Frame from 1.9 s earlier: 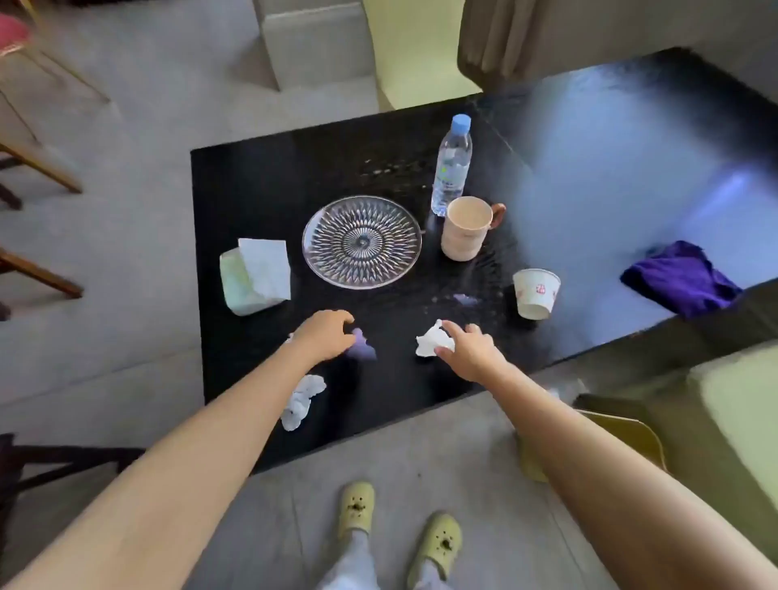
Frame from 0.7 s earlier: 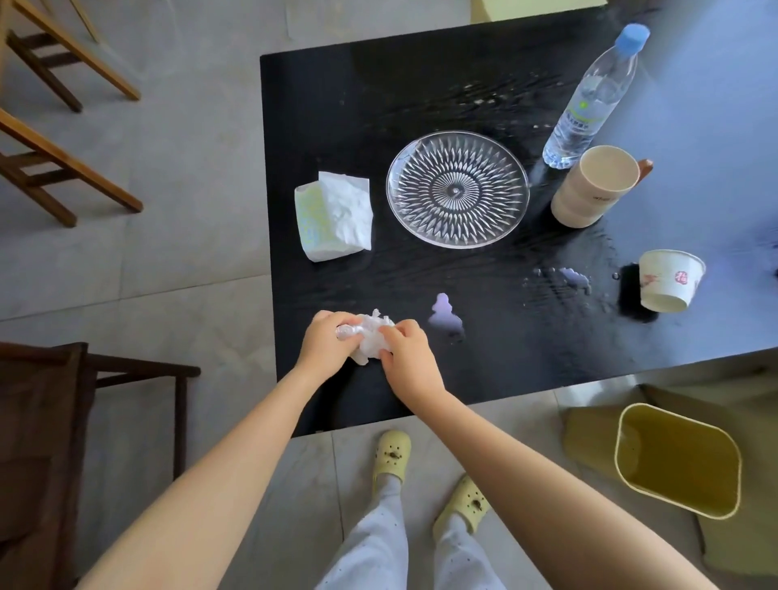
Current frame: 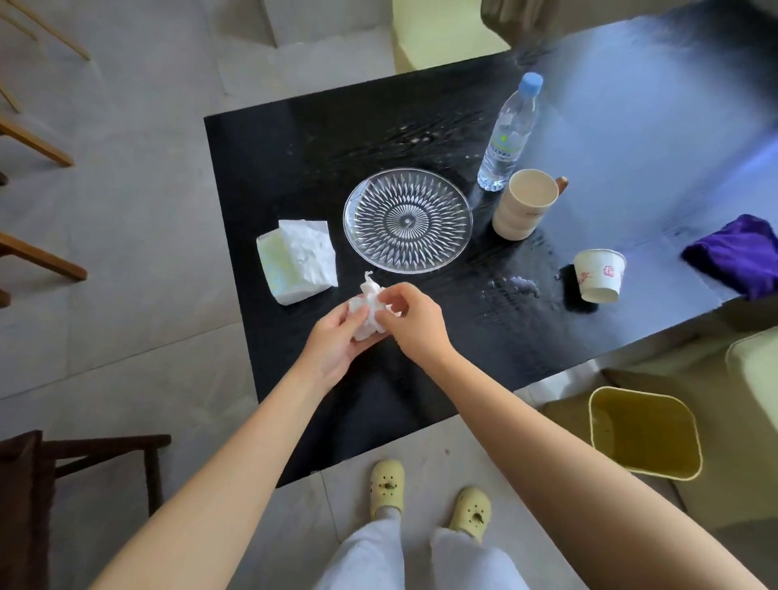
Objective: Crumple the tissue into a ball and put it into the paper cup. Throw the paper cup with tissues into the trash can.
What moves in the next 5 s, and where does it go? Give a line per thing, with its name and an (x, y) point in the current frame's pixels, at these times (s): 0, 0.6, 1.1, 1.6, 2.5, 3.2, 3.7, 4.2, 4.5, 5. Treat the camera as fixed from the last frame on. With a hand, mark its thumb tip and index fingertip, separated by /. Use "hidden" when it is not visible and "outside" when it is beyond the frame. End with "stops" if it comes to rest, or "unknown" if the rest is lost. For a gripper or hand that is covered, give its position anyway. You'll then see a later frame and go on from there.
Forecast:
crumpled white tissue: (367, 310) (551, 235) (572, 244) (723, 208) (570, 205) (696, 197) outside outside (766, 359) (675, 403)
small crumpled white tissue: (372, 307) (546, 236) (561, 248) (710, 212) (559, 213) (714, 238) outside outside (758, 361) (672, 405)
white paper cup: (599, 275) (597, 273) (595, 271) (650, 269) (529, 250) (663, 231) outside (777, 358) (731, 382) (655, 419)
left hand: (366, 307)/(382, 300) (542, 233)/(540, 226) (556, 244)/(549, 237) (703, 213)/(701, 200) (564, 207)/(557, 203) (689, 193)/(665, 202) outside outside (708, 292)/(708, 267) (682, 303)/(675, 276)
right hand: (379, 311)/(378, 297) (613, 238)/(611, 242) (590, 274)/(620, 276) (663, 285)/(686, 258) (542, 254)/(541, 263) (704, 216)/(701, 217) outside outside (761, 377)/(769, 383) (672, 415)/(678, 419)

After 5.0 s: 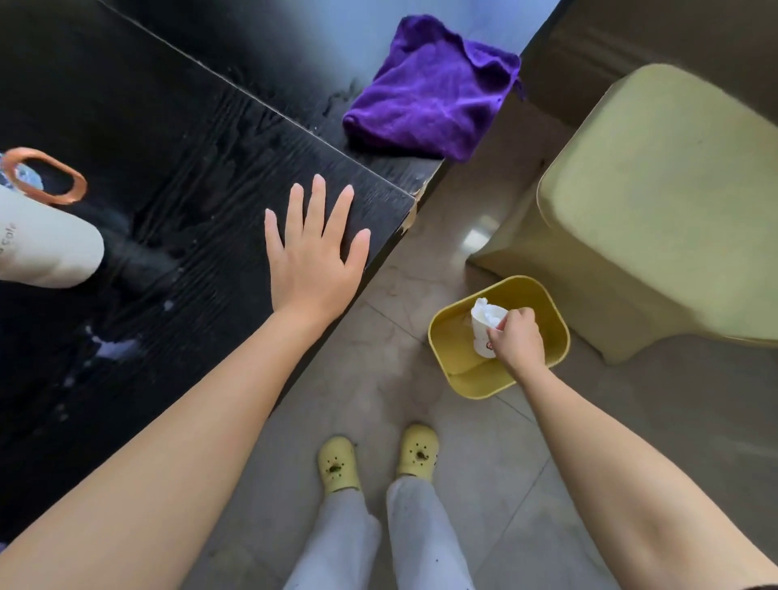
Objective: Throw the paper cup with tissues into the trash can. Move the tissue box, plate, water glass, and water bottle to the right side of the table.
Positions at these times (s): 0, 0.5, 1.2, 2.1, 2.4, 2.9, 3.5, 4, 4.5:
white paper cup: (487, 331) (448, 339) stops
left hand: (360, 231)/(342, 186) (359, 231)/(340, 183) (360, 231)/(341, 184) outside unknown
right hand: (491, 326)/(503, 323) (462, 333)/(480, 309) (412, 240)/(438, 244) unknown

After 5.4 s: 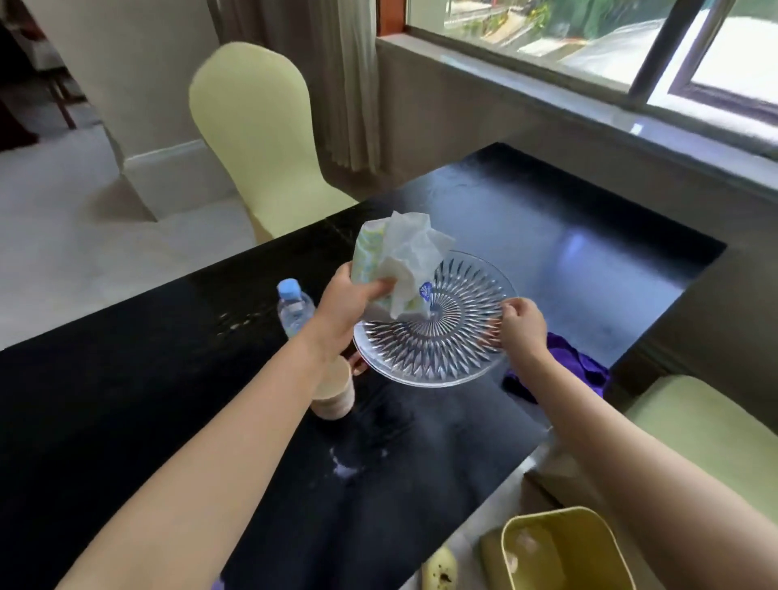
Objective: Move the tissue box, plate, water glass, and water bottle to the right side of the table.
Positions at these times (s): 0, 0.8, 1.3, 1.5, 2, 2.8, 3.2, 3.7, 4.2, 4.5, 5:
green and white tissue pack: (396, 265) (420, 298) (421, 312) (433, 304) (456, 320) (466, 334) stops
clear patterned glass plate: (435, 319) (446, 291) (431, 276) stops
beige mug with orange handle: (333, 391) (333, 391) (333, 391) (333, 391) (333, 391) (322, 385) (328, 380) (378, 325) (360, 275) (359, 253) (399, 231)
water bottle with blue cap: (295, 310) (295, 310) (295, 310) (295, 310) (295, 310) (295, 310) (295, 310) (295, 310) (295, 310) (295, 310) (310, 318)
left hand: (398, 283)/(378, 268) (426, 308)/(412, 303) (427, 324)/(410, 318) (442, 318)/(423, 313) (432, 334)/(419, 325) (360, 393)/(302, 403) (360, 387)/(305, 387) (412, 338)/(361, 321) (391, 286)/(341, 265) (295, 272)/(239, 252) (320, 288)/(316, 286)
right hand: (510, 308)/(498, 307) (475, 307)/(474, 304) (472, 288)/(486, 289) (453, 301)/(444, 309) (467, 327)/(464, 325) (489, 345)/(491, 337) (491, 332)/(490, 331) (464, 276)/(453, 272) (403, 260)/(413, 275) (399, 240)/(401, 256) (435, 227)/(441, 242)

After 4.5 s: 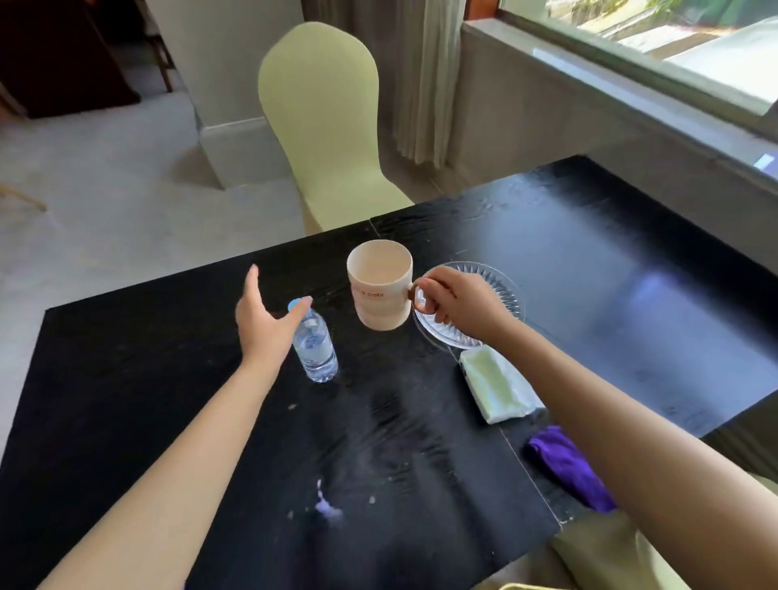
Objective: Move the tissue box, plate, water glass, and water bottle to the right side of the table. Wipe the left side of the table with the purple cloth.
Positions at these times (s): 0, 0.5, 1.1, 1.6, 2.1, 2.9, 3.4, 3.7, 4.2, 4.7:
beige mug with orange handle: (381, 285) (431, 266) (587, 292) (613, 328) (605, 327) stops
water bottle with blue cap: (314, 343) (322, 340) (510, 294) (571, 325) (562, 323) stops
purple cloth: (571, 466) (571, 466) (571, 466) (571, 466) (571, 466) (608, 423) (563, 419) (421, 488) outside (333, 552)
left hand: (308, 297)/(254, 266) (337, 310)/(332, 309) (539, 261)/(532, 257) (609, 304)/(598, 298) (581, 349)/(538, 318) (594, 433)/(586, 416) (522, 423)/(531, 387) (365, 473)/(376, 453) outside (289, 577)/(280, 537)
right hand: (425, 281)/(425, 297) (471, 271)/(474, 292) (624, 306)/(620, 325) (646, 345)/(645, 360) (656, 349)/(650, 368) (634, 412)/(637, 403) (609, 418)/(609, 404) (466, 464)/(476, 462) outside (325, 584)/(326, 516)

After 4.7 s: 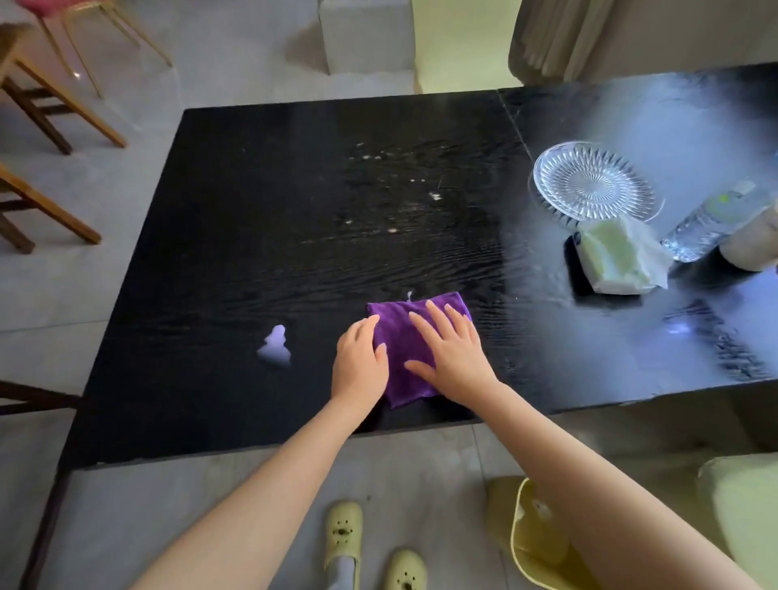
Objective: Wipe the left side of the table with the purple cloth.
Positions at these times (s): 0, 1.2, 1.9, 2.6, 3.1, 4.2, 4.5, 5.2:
purple cloth: (416, 346) (419, 314) (442, 322) (284, 346) (266, 322) (276, 243) (280, 202) (283, 185)
left hand: (380, 342)/(375, 313) (357, 405)/(346, 376) (357, 410)/(344, 375) (194, 358)/(177, 325) (187, 355)/(176, 323) (219, 251)/(209, 227) (232, 227)/(222, 204) (234, 237)/(220, 215)
right hand: (407, 362)/(417, 313) (397, 324)/(396, 302) (423, 322)/(425, 301) (260, 356)/(257, 327) (239, 331)/(244, 305) (255, 243)/(259, 216) (260, 202)/(263, 179) (267, 184)/(271, 175)

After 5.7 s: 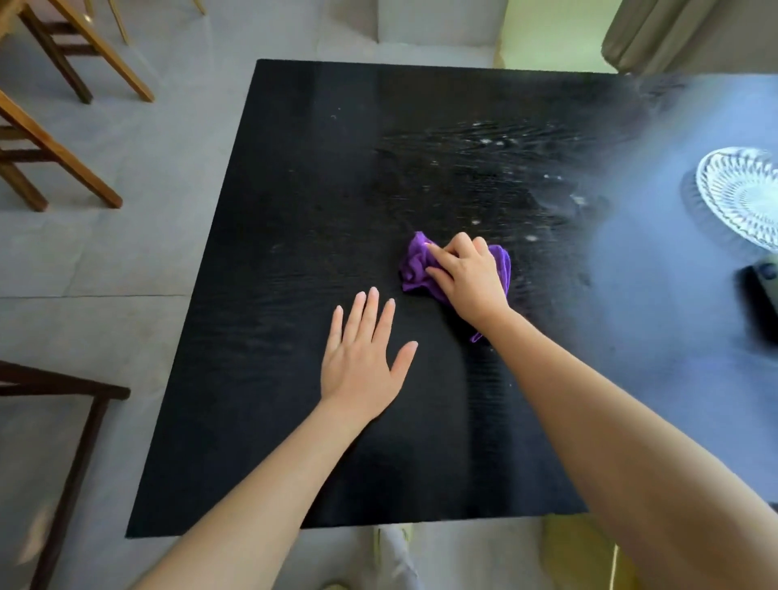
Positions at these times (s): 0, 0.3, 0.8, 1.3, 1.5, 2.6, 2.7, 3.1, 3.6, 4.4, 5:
purple cloth: (453, 268) (505, 364) (595, 397) (586, 260) (571, 213) (677, 321) (681, 347) (665, 467) (652, 505) outside outside
left hand: (410, 341)/(386, 293) (428, 384)/(405, 331) (500, 398)/(482, 341) (540, 291)/(517, 249) (540, 290)/(514, 253) (535, 294)/(512, 255) (546, 308)/(526, 268) (622, 404)/(621, 381) (659, 463)/(639, 451) outside outside
right hand: (431, 264)/(431, 252) (480, 360)/(477, 336) (571, 389)/(566, 360) (564, 251)/(562, 233) (550, 205)/(545, 190) (661, 315)/(653, 304) (663, 339)/(657, 327) (602, 454)/(603, 426) (678, 498)/(700, 490) outside outside

